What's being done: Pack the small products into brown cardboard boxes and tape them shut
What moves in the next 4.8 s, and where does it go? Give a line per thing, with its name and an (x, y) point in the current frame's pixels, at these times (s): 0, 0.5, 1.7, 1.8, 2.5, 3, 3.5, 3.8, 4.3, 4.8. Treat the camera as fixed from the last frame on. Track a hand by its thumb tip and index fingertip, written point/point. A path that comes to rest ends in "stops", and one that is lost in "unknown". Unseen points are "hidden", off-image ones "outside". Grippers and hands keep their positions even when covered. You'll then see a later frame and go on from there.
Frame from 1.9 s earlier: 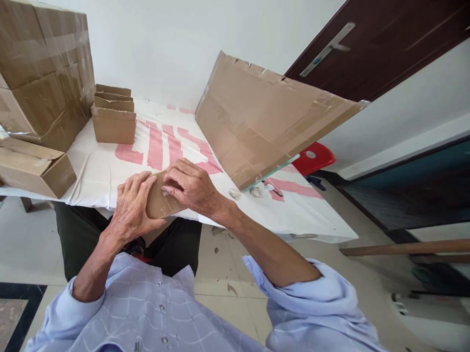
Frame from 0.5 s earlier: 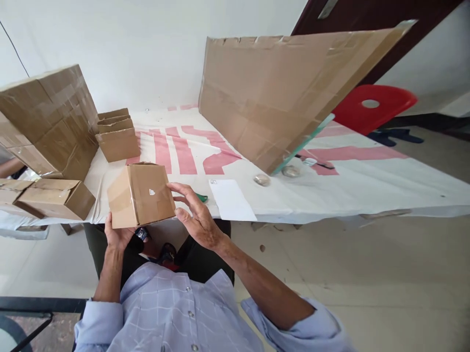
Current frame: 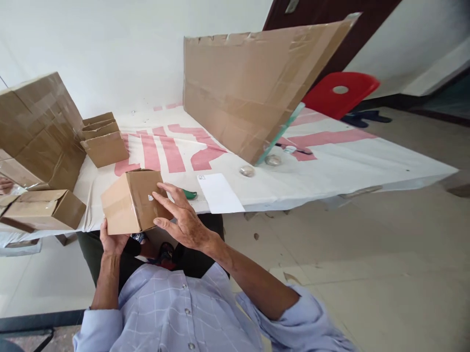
small brown cardboard box with printed flap: (134, 201) (146, 207) (144, 212) (142, 213) (141, 219) (138, 214) (141, 218) (142, 220) (140, 217) (143, 215)
left hand: (106, 217)/(117, 206) (120, 225)/(118, 209) (129, 232)/(122, 211) (128, 234)/(120, 212) (130, 244)/(120, 215) (134, 250)/(115, 206) (133, 250)/(119, 211) (133, 250)/(121, 212) (131, 242)/(120, 209) (135, 239)/(125, 205)
right hand: (153, 220)/(149, 194) (168, 212)/(170, 179) (164, 225)/(167, 186) (162, 226)/(165, 187) (160, 218)/(166, 186) (154, 210)/(161, 185) (146, 186)/(150, 186) (142, 185)/(155, 189) (145, 179)/(154, 179) (152, 176)/(158, 178)

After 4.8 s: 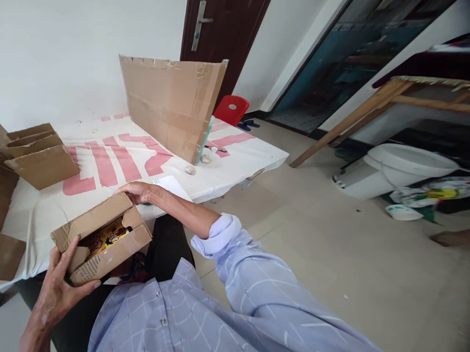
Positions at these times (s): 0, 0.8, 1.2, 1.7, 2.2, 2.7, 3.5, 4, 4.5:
small brown cardboard box with printed flap: (103, 241) (95, 231) (97, 227) (104, 228) (110, 229) (111, 238) (106, 233) (108, 216) (96, 220)
yellow snack box: (107, 238) (107, 238) (107, 238) (107, 238) (107, 238) (107, 238) (100, 222) (90, 193) (72, 181)
left hand: (97, 272)/(79, 234) (90, 262)/(73, 225) (88, 258)/(73, 222) (98, 265)/(77, 230) (102, 271)/(79, 227) (79, 270)/(80, 229) (90, 257)/(70, 218) (81, 233)/(70, 204) (54, 192)/(51, 174)
right hand: (108, 195)/(114, 195) (194, 163)/(191, 166) (192, 168)/(190, 171) (189, 178)/(189, 180) (157, 182)/(155, 174) (129, 258)/(136, 259) (113, 222)/(103, 212) (104, 184)/(109, 171) (93, 158)/(96, 147)

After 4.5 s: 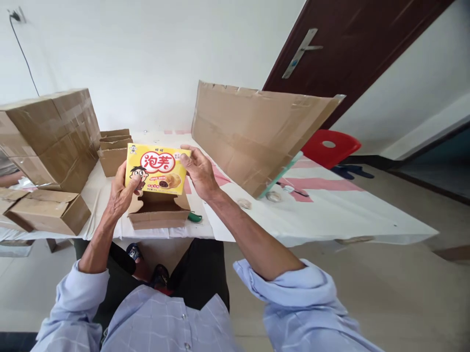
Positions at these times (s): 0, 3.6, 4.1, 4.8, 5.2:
small brown cardboard box with printed flap: (159, 208) (128, 152) (123, 164) stops
small plain brown cardboard box: (53, 212) (53, 212) (53, 212) (81, 214) (89, 217)
green utility knife: (194, 217) (194, 217) (194, 217) (194, 217) (183, 218)
left hand: (140, 174)/(136, 160) (141, 162)/(138, 160) (116, 196)/(110, 180) (100, 223)/(91, 210) (71, 214)/(60, 210)
right hand: (178, 156)/(176, 148) (214, 223)/(213, 215) (214, 216)/(214, 211) (155, 215)/(154, 205) (174, 218)/(173, 213)

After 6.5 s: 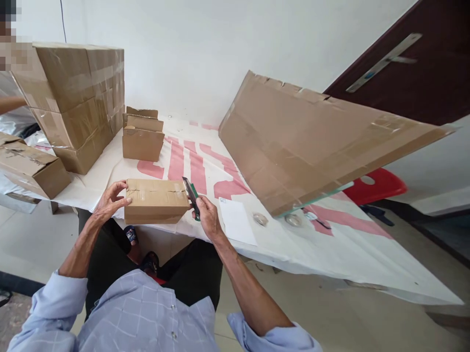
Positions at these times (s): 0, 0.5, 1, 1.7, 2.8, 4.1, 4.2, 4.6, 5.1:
green utility knife: (192, 198) (190, 188) (180, 187) (192, 185) (200, 193) (227, 185) (226, 188) (201, 211) (207, 214)
left hand: (131, 199)/(125, 191) (128, 194)/(126, 188) (132, 189)/(127, 192) (137, 196)/(134, 190) (157, 225)/(139, 182) (139, 223)/(129, 186) (137, 224)/(128, 189) (136, 223)/(128, 195) (139, 223)/(131, 194)
right hand: (196, 196)/(189, 200) (194, 192)/(189, 195) (186, 189)/(181, 193) (196, 180)/(195, 190) (205, 191)/(210, 200) (222, 186)/(222, 189) (220, 188)/(220, 191) (198, 194)/(195, 197) (186, 190)/(186, 196)

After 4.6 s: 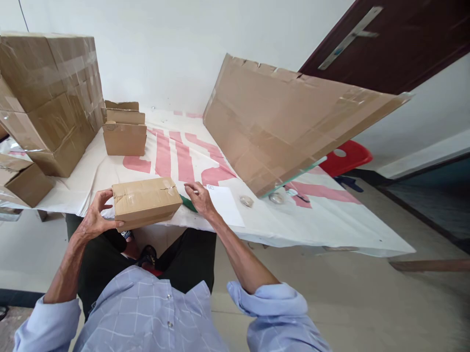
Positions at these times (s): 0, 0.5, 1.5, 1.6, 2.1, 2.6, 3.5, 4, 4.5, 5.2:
small plain brown cardboard box: (147, 201) (149, 201) (148, 202) (149, 202) (149, 203) (149, 203) (147, 205) (146, 207) (146, 211) (145, 212)
left hand: (124, 224)/(114, 196) (127, 223)/(116, 195) (127, 220)/(119, 185) (126, 221)/(118, 184) (126, 221)/(117, 186) (126, 221)/(118, 186) (131, 222)/(124, 187) (128, 202)/(126, 181) (130, 200)/(133, 188) (126, 197)/(133, 192)
right hand: (184, 187)/(182, 189) (171, 184)/(172, 190) (173, 190)/(173, 190) (174, 189)/(174, 188) (176, 182)/(176, 181) (177, 188)/(174, 187) (174, 201)/(178, 203) (177, 201)/(174, 202) (169, 210)/(169, 210) (171, 194)/(170, 199)

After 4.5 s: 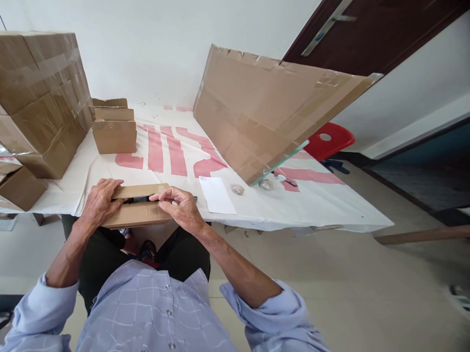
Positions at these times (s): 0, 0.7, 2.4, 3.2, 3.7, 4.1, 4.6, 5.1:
small plain brown cardboard box: (138, 206) (137, 207) (131, 200) (136, 195) (139, 192) (141, 190) (149, 185) (157, 183)
left hand: (122, 198)/(124, 185) (118, 194)/(124, 190) (119, 184)/(110, 184) unknown
right hand: (159, 204)/(159, 204) (161, 188)/(160, 193) (237, 186)/(235, 186) (240, 187)/(237, 187) (176, 187)/(173, 175) (172, 188)/(167, 183) (154, 188)/(146, 192) (158, 185)/(155, 191)

